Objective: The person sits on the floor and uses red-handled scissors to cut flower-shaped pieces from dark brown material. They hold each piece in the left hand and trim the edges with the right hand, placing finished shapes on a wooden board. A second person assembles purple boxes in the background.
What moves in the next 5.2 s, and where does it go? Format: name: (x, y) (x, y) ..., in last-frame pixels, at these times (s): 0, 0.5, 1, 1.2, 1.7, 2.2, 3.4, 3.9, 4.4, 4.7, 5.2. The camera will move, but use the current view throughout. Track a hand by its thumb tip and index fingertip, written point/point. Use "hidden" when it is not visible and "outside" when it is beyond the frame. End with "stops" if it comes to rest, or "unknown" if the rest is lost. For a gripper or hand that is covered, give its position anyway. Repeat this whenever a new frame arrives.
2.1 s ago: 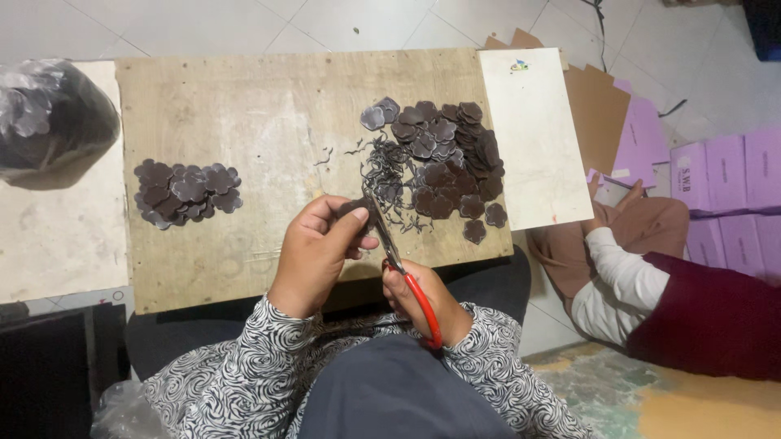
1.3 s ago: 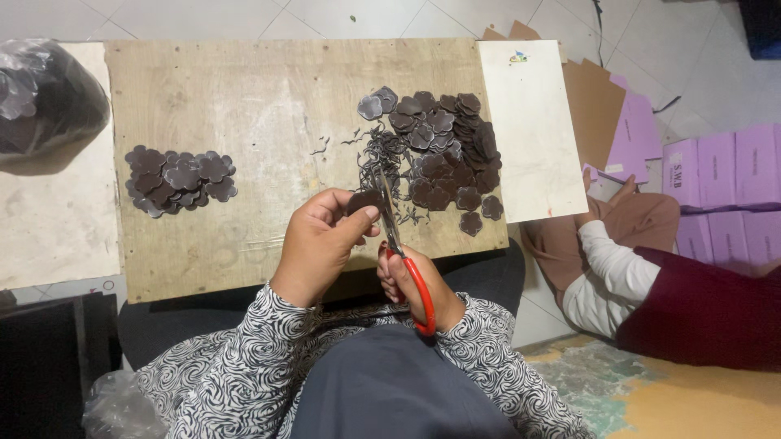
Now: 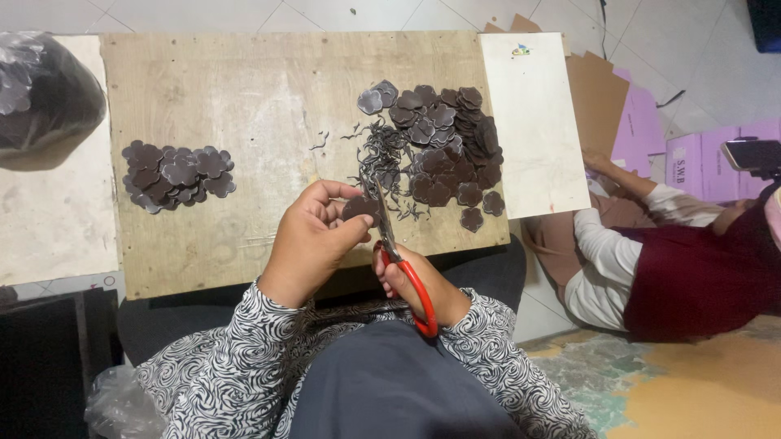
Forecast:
dark brown flower-shaped piece: (360, 211) (358, 212) (358, 211) (357, 210) (356, 208) (355, 207) (359, 206) (368, 219) (371, 219) (379, 228) (381, 226)
left hand: (366, 219)/(361, 197) (365, 219)/(355, 197) (364, 219)/(353, 199) (363, 217)/(353, 197) (363, 217)/(350, 196) (360, 215)/(346, 194) (362, 215)/(349, 194) (372, 225)/(372, 224) (370, 219)/(368, 212) (378, 227)/(376, 224) (376, 223)/(375, 224)
right hand: (389, 267)/(380, 275) (387, 271)/(380, 276) (389, 269)/(385, 280) (388, 267)/(386, 279) (388, 268)/(388, 278) (386, 267)/(386, 279) (388, 268)/(386, 278) (398, 276)/(368, 270) (396, 273)/(379, 278) (403, 279)/(372, 279) (398, 268)/(382, 277)

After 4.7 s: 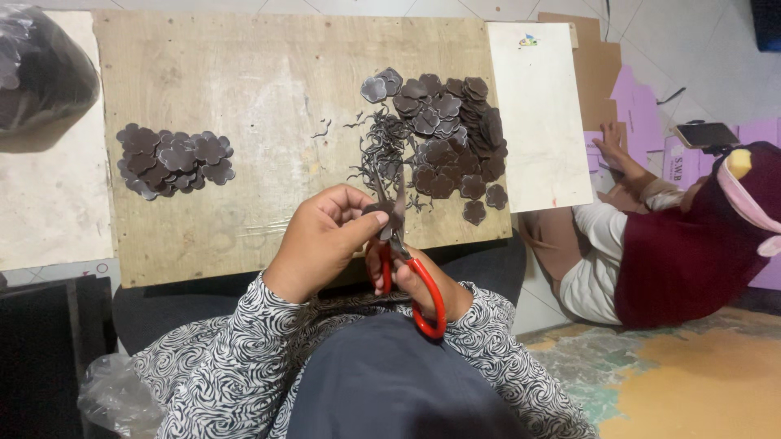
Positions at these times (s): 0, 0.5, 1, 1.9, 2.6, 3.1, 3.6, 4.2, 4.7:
dark brown flower-shaped piece: (381, 219) (382, 217) (385, 213) (382, 208) (386, 207) (387, 206) (377, 208) (366, 209) (368, 209)
left hand: (379, 218)/(377, 215) (378, 214)/(376, 215) (383, 214)/(380, 214) (381, 205)/(381, 202) (390, 203)/(386, 199) (389, 206)/(389, 198) (374, 202)/(378, 199) (369, 202)/(371, 192) (371, 204)/(371, 193)
right hand: (404, 271)/(372, 271) (399, 260)/(382, 269) (392, 253)/(382, 262) (396, 253)/(380, 264) (393, 246)/(383, 259) (394, 247)/(385, 263) (392, 252)/(383, 265) stops

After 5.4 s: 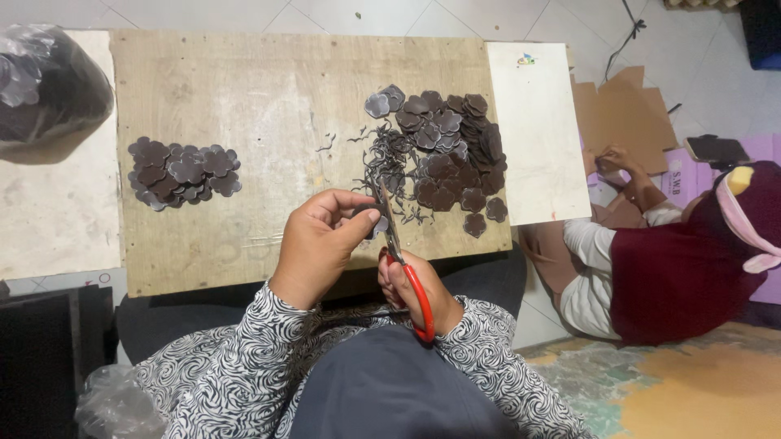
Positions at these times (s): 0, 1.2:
dark brown flower-shaped piece: (370, 219) (354, 209)
left hand: (374, 214)/(375, 204) (358, 207)/(342, 173)

